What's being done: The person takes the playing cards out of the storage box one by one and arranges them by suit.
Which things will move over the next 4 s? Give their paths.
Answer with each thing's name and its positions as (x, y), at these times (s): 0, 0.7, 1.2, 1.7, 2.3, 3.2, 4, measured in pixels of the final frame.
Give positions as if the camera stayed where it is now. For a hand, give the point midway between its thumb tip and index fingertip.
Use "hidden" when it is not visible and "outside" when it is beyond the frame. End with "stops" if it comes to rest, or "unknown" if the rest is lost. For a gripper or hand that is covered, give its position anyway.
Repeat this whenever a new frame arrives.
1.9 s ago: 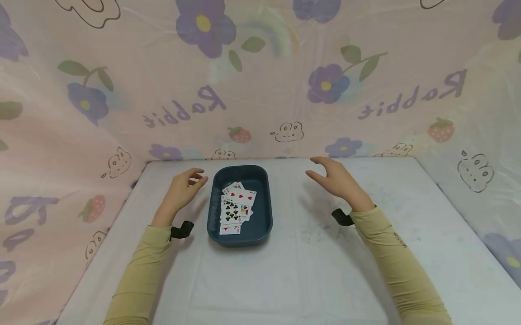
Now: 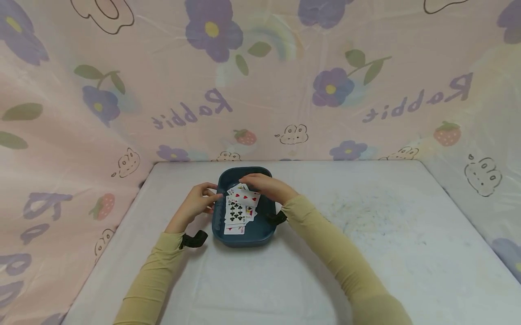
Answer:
three of hearts playing card: (245, 197) (235, 211) (232, 223) (235, 224) (246, 204) (295, 180) (291, 186)
right hand: (241, 182) (239, 194) (236, 205) (238, 213) (250, 193) (303, 173) (302, 181)

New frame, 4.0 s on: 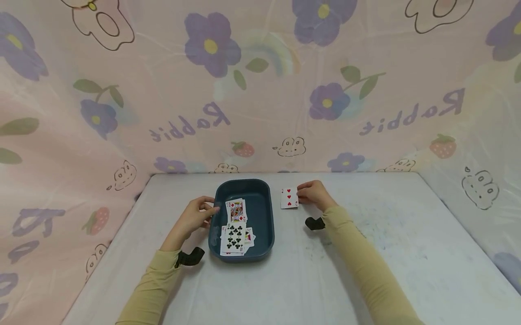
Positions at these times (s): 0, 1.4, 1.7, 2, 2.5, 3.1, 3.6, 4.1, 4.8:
ten of clubs playing card: (234, 238) (234, 238) (234, 238) (234, 238) (234, 238) (234, 238) (234, 238) (238, 241) (236, 223)
right hand: (300, 192) (303, 190) (299, 184) (284, 178) (254, 186) (240, 203) (235, 213) (234, 220) (239, 218)

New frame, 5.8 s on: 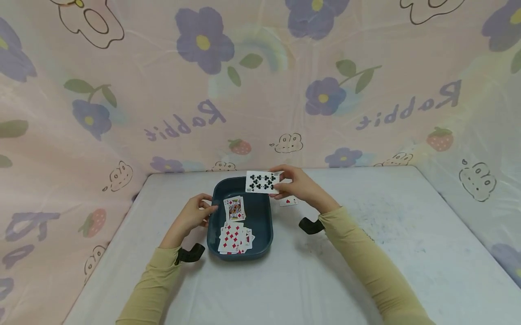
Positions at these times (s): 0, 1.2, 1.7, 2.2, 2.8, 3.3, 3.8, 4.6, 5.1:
ten of clubs playing card: (262, 182) (305, 185) (306, 191) stops
right hand: (273, 179) (318, 191) (318, 196) (320, 198) (320, 197) (320, 198) (320, 198) (283, 176) (243, 191)

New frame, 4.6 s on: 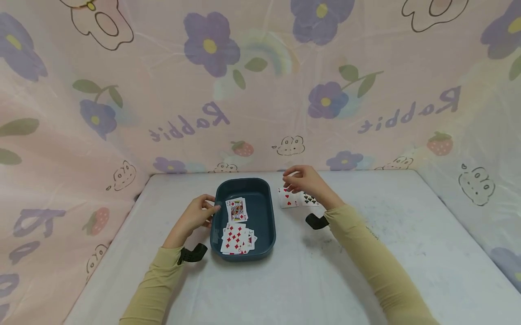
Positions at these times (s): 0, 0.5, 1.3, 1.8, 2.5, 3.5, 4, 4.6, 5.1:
ten of diamonds playing card: (234, 238) (234, 238) (234, 238) (235, 239) (243, 239) (249, 215) (276, 195) (309, 183) (328, 188)
right hand: (286, 178) (246, 192) (231, 212) (232, 217) (238, 222) (252, 205) (285, 195) (319, 192) (339, 192)

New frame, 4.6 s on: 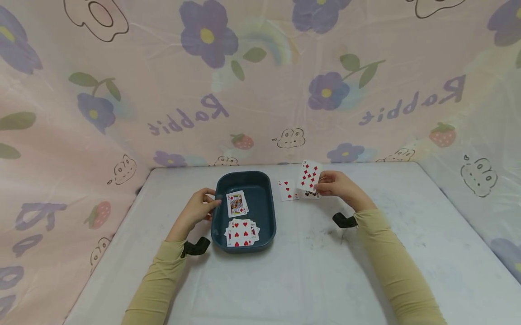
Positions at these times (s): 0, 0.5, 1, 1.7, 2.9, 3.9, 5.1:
ten of diamonds playing card: (309, 176) (328, 181) (332, 187) stops
right hand: (319, 185) (340, 186) (344, 191) (344, 193) (344, 191) (256, 188) (234, 210)

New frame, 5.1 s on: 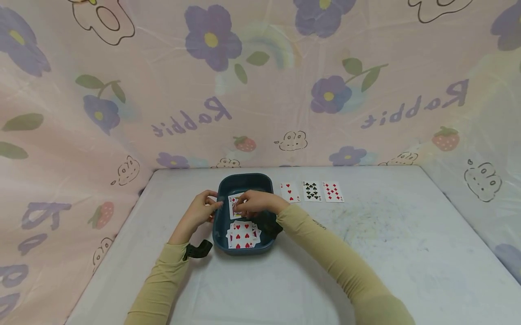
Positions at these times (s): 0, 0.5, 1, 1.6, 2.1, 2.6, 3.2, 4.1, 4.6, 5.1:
six of hearts playing card: (243, 236) (242, 236) (241, 234) (238, 222) (239, 213) (262, 188) (292, 193) (296, 219) stops
right hand: (236, 211) (236, 214) (242, 220) (246, 208) (248, 200) (276, 188) (303, 204) (309, 225) stops

